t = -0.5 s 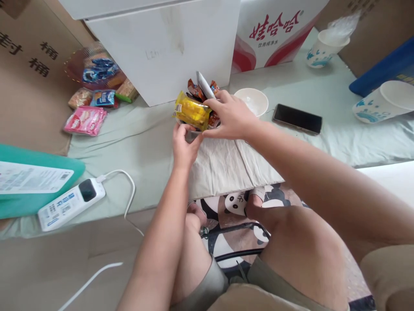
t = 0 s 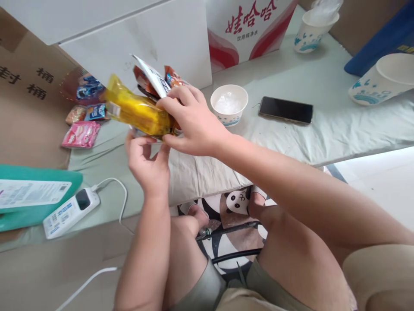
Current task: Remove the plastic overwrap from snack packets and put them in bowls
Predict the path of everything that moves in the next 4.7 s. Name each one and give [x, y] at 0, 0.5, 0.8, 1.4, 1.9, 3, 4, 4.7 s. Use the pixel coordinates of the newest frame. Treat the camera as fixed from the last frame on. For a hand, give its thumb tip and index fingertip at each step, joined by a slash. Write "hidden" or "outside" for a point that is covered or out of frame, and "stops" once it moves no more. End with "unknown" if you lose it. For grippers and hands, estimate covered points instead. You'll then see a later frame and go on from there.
clear bowl of assorted snacks: [150, 112] outside [310, 50] [313, 29] [312, 13] stops
pink scalloped bowl: [84, 86] [84, 86] [84, 86] [84, 86] [84, 86] [84, 86] hidden [74, 136]
bunch of blue and yellow snack packets: [89, 87] [89, 87] [89, 87] [89, 87] [89, 87] [89, 87] hidden [88, 134]
left hand: [172, 140]/[156, 145] [305, 38]/[290, 37] [316, 72]/[312, 67] [326, 48]/[326, 49] [317, 44]/[320, 44] unknown
right hand: [167, 135]/[155, 115] [322, 22]/outside [320, 56]/[327, 45] [328, 22]/[325, 21] [314, 21]/[313, 14] [170, 181]/[171, 183] unknown

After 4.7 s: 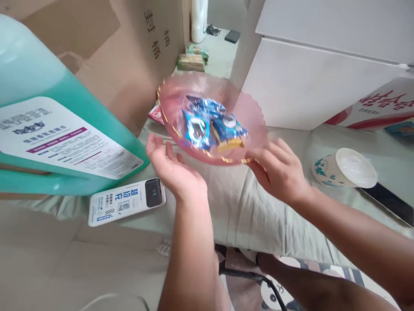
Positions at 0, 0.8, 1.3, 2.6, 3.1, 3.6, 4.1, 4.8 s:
crumpled clear plastic wrap: [355, 168] [355, 168] [383, 161] outside outside stops
paper bowl with plastic scraps: [346, 169] [346, 169] [378, 164] outside outside stops
pink scalloped bowl: [212, 118] [310, 170] [317, 168] stops
blue snack packet: [196, 130] [286, 181] [298, 181] stops
bunch of blue and yellow snack packets: [219, 121] [304, 166] [308, 165] stops
left hand: [161, 143]/[159, 132] [271, 154]/[268, 150] [285, 159]/[281, 152] outside [409, 153]/outside outside outside [353, 222]/[358, 231]
right hand: [247, 156]/[238, 159] [361, 195]/[368, 181] [371, 180]/[365, 176] outside outside outside outside [383, 193]/[391, 191]

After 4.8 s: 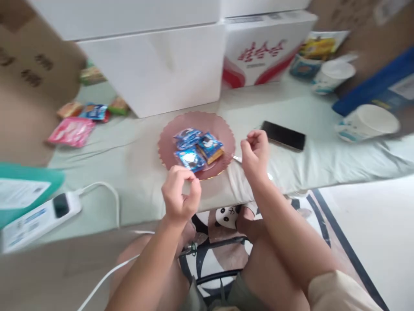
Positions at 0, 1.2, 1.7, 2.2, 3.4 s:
empty paper bowl: [367, 124] [276, 110] [121, 141] [139, 152] [178, 137]
left hand: [198, 177]/[199, 183] [202, 191]/[203, 197] [117, 173]/[101, 161] [131, 163]/[126, 155] [224, 188]/[228, 182]
right hand: [246, 143]/[250, 139] [274, 131]/[266, 133] [130, 155]/[135, 167] [160, 173]/[151, 174] [235, 163]/[230, 159]

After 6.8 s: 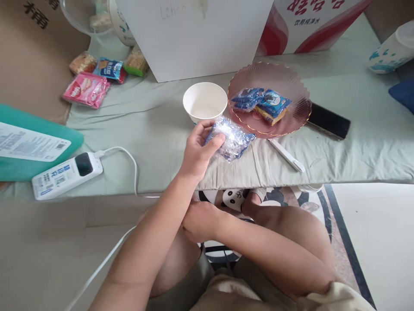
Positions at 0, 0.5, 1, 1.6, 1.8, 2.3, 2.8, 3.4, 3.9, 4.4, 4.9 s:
blue snack packet: [230, 138] [262, 120] [269, 129] [232, 153] [232, 151] [221, 149] [223, 143] [228, 150] [217, 147] [219, 149] [232, 161]
clear plastic overwrap sheet: [232, 138] [267, 124] [273, 132] [235, 152] [234, 151] [223, 148] [225, 143] [230, 150] [219, 148] [220, 149] [231, 160]
white utility knife: [287, 155] [287, 155] [287, 155] [282, 148] [266, 154] [265, 154] [250, 152] [250, 158] [267, 157] [269, 151] [287, 156]
left hand: [227, 135]/[219, 126] [257, 112]/[249, 107] [274, 122]/[264, 116] [238, 143]/[229, 129] [234, 151]/[232, 129] [223, 146]/[214, 125] [226, 148]/[225, 136] [225, 159]/[231, 139] [212, 155]/[215, 136] [220, 155]/[221, 148] [238, 170]/[232, 160]

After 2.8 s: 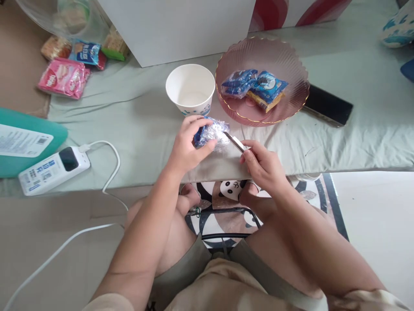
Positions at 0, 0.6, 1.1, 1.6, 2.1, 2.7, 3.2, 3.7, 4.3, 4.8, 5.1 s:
blue snack packet: [211, 135] [217, 142] [206, 139] [208, 141] [220, 153] [223, 152] [222, 147] [224, 148] [219, 141] stops
clear plastic overwrap sheet: [213, 135] [219, 142] [208, 139] [209, 141] [220, 152] [206, 148] [208, 145] [213, 145] [214, 140] stops
bunch of blue and yellow snack packets: [255, 87] [255, 87] [255, 87] [255, 87] [255, 87] [255, 87] [255, 87] [255, 87] [255, 87] [245, 88] [246, 88]
white utility knife: [238, 143] [238, 149] [258, 148] [260, 142] [268, 145] stops
left hand: [214, 140]/[213, 126] [214, 151]/[220, 130] [201, 148]/[203, 127] [209, 148]/[210, 140] [228, 163]/[220, 152] [189, 133]/[189, 139] [194, 136]/[187, 131] [192, 135]/[187, 135] [189, 137]/[187, 128] [195, 141]/[198, 144] [194, 139]/[197, 142]
right hand: [243, 153]/[236, 148] [245, 154]/[236, 149] [261, 153]/[256, 149] [267, 146]/[259, 143] [233, 157]/[229, 154] [226, 162]/[226, 141] [235, 153]/[228, 143] [253, 144]/[244, 146] [270, 145]/[263, 140] [244, 105]/[245, 73] [249, 97]/[240, 77]

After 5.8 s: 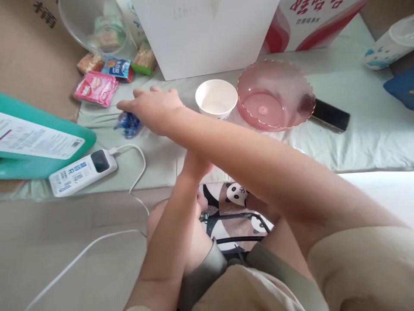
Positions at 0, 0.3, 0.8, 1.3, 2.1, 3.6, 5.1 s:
blue snack packet: [239, 142] [238, 142] [247, 157] [242, 152] [241, 156] [235, 152] [271, 141]
clear plastic overwrap sheet: [237, 142] [235, 142] [239, 165] [231, 165] [229, 155] [222, 163] [220, 158]
bunch of blue and yellow snack packets: [133, 123] [158, 117] stops
left hand: [222, 139]/[220, 138] [218, 144]/[220, 147] [239, 166]/[232, 160] [228, 142]/[224, 145] [226, 154]/[220, 148] [200, 141]/[199, 143] [203, 141]/[208, 145]
right hand: [145, 111]/[122, 109] [230, 139]/[221, 127] [255, 175]/[250, 175] [252, 165]/[246, 153] [247, 159]/[238, 147] [239, 180]/[236, 186] [261, 150]/[279, 118]

